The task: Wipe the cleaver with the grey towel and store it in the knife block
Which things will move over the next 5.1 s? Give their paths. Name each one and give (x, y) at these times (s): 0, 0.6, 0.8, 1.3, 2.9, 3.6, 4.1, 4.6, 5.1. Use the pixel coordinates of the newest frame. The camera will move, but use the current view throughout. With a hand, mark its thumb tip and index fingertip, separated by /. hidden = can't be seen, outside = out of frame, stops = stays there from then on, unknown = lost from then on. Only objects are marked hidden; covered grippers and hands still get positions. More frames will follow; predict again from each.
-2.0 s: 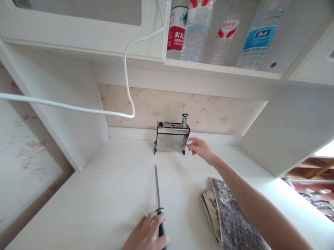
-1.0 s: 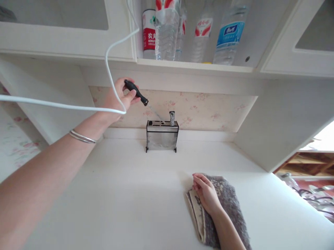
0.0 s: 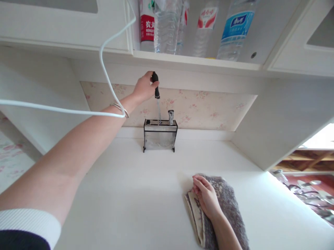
black-handled honing steel: (158, 99) (161, 113) (161, 115) (161, 114) (208, 119) stops
steel knife block with black frame: (160, 136) (160, 136) (160, 136) (160, 136) hidden hidden (200, 139) stops
folded grey towel: (219, 210) (219, 210) (219, 210) (219, 210) (219, 210) (219, 210) (216, 208) (235, 197) (232, 197)
left hand: (157, 81)/(155, 77) (164, 107)/(160, 105) (165, 109)/(161, 108) (165, 113)/(162, 110) unknown

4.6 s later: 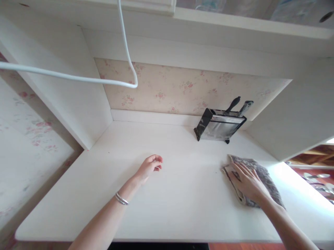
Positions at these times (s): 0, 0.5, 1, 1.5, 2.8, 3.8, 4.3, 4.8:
left hand: (161, 163)/(163, 162) (163, 163)/(166, 160) (165, 166)/(168, 164) (165, 166)/(168, 164) (164, 166)/(167, 163) (163, 168)/(167, 165) (192, 157)/(196, 156) (221, 131)/(214, 120)
right hand: (231, 173)/(231, 163) (161, 167)/(157, 165) (162, 170)/(157, 167) (162, 170)/(157, 167) (162, 170)/(156, 165) (162, 173)/(157, 171) (211, 151)/(208, 150) (251, 114)/(248, 116)

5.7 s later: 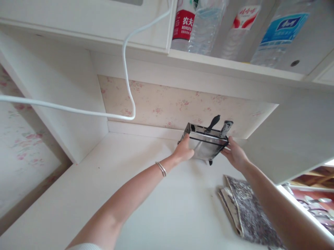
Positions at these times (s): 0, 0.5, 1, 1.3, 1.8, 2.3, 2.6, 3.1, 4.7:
black-handled honing steel: (212, 124) (212, 124) (212, 124) (212, 124) (171, 104) (169, 94) (146, 119) (92, 198) (73, 207)
steel knife block with black frame: (205, 144) (173, 136) (167, 138) stops
steel cleaver: (225, 129) (225, 129) (225, 129) (225, 129) (225, 129) (225, 129) (225, 129) (177, 123) (139, 126)
right hand: (228, 137)/(221, 137) (192, 128)/(187, 128) (190, 138)/(189, 137) (181, 181)/(176, 180) (183, 188)/(177, 187) (181, 190)/(175, 189) (181, 167)/(179, 166) (176, 123)/(182, 118) (160, 114)/(168, 106)

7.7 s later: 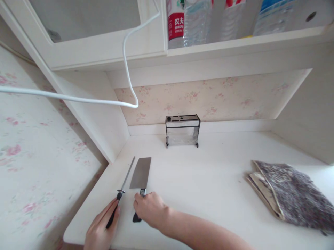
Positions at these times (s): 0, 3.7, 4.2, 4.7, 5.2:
folded grey towel: (290, 194) (290, 194) (290, 194) (280, 186) (177, 176)
left hand: (119, 212)/(118, 202) (136, 132)/(133, 124) (144, 185)/(147, 180) (143, 213)/(146, 203) (139, 205)/(142, 196)
right hand: (139, 208)/(139, 207) (167, 135)/(168, 125) unknown

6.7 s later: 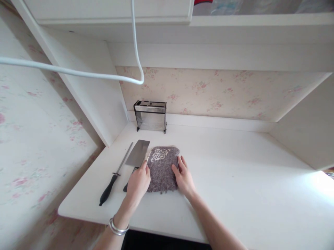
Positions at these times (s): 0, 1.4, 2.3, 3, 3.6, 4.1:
left hand: (147, 167)/(148, 162) (153, 172)/(158, 165) (179, 200)/(169, 212) (178, 199)/(169, 210) stops
right hand: (174, 165)/(177, 156) (181, 174)/(178, 175) (177, 202)/(177, 208) (177, 203)/(177, 212) (177, 203)/(177, 212) (176, 203)/(179, 213)

